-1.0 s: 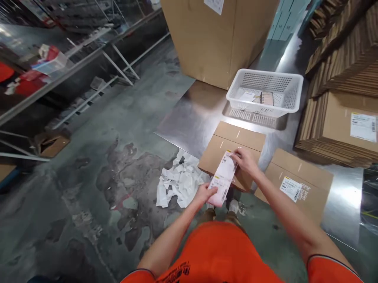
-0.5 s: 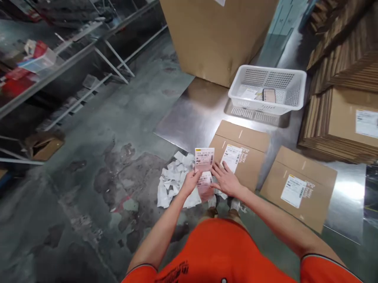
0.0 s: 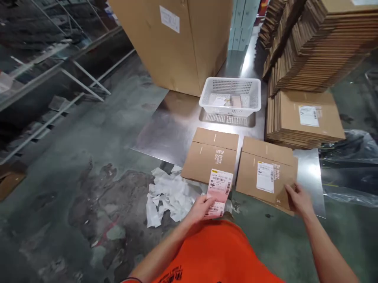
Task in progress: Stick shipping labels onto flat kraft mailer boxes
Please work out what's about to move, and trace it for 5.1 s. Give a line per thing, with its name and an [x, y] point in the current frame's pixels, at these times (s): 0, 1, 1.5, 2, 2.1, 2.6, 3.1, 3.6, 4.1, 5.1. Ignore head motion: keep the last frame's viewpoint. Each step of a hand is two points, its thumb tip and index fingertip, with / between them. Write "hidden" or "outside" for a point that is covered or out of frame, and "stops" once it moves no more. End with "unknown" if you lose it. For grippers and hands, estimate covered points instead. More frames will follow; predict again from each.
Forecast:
strip of shipping labels: [218, 193] [199, 202] [188, 180] [225, 195] [223, 196] [200, 194] [183, 172] [211, 187] [215, 183] [212, 196]
flat kraft mailer box: [211, 157] [211, 157] [215, 159] [269, 177] [275, 180] [275, 180] [275, 180] [275, 180] [275, 180] hidden
flat kraft mailer box: hidden hidden hidden [211, 158] [211, 158] [211, 158] [211, 158] [233, 167] [237, 164] [269, 174]
white shipping label: [266, 177] [256, 176] [256, 176] hidden hidden hidden hidden hidden hidden hidden
white shipping label: hidden [211, 159] [216, 164] [266, 182] [268, 181] [268, 181] [268, 181] [268, 181] hidden hidden
white shipping label: hidden hidden hidden hidden hidden [205, 172] [206, 161] [238, 168] [240, 167] [265, 175]
left hand: [218, 197]/[218, 202] [196, 203]/[194, 206] [190, 185]/[191, 190] [223, 199]/[221, 204] [221, 203]/[219, 204] [201, 189]/[200, 190] [180, 179]/[182, 180] [210, 197]/[212, 197] [217, 192]/[214, 193] [212, 183]/[211, 185]
right hand: [280, 181]/[284, 179] [209, 151]/[213, 141] [221, 168]/[227, 160] [260, 183]/[266, 171] [229, 182]/[228, 177] [208, 161]/[210, 164] [194, 179]/[193, 166] [259, 175]/[259, 168] [267, 174]/[264, 169] [211, 184]/[215, 188]

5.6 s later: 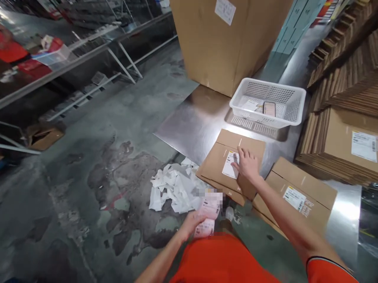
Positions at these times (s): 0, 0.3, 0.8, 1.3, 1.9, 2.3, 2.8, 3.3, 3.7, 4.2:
strip of shipping labels: [209, 213] [205, 180] [234, 214] [220, 202] [211, 206] [200, 194] [213, 186] [239, 207] [219, 203] hidden
flat kraft mailer box: [233, 164] [235, 163] [295, 207] [302, 211] [302, 211] [302, 211] [302, 211] hidden hidden hidden
flat kraft mailer box: hidden hidden [230, 165] [230, 165] [230, 165] [230, 165] [233, 169] [301, 209] stops
white shipping label: [231, 164] [231, 164] [290, 207] [298, 214] [298, 214] [298, 214] [298, 214] hidden hidden hidden
white shipping label: hidden hidden hidden hidden [223, 181] [223, 167] [232, 173] [293, 207] stops
left hand: [209, 213]/[209, 213] [206, 180]/[206, 178] [236, 211]/[235, 212] [219, 198]/[214, 180] [216, 193]/[213, 194] [198, 200]/[199, 199] [208, 196]/[209, 194] [236, 217]/[235, 214] [224, 193]/[221, 192] unknown
right hand: [232, 159]/[236, 148] [225, 179]/[226, 168] [311, 223]/[318, 223] [231, 191]/[233, 195] [227, 169]/[229, 171] [218, 167]/[223, 157] [259, 181]/[258, 179] [271, 205]/[273, 192] [226, 193]/[228, 199] [228, 164]/[235, 154]

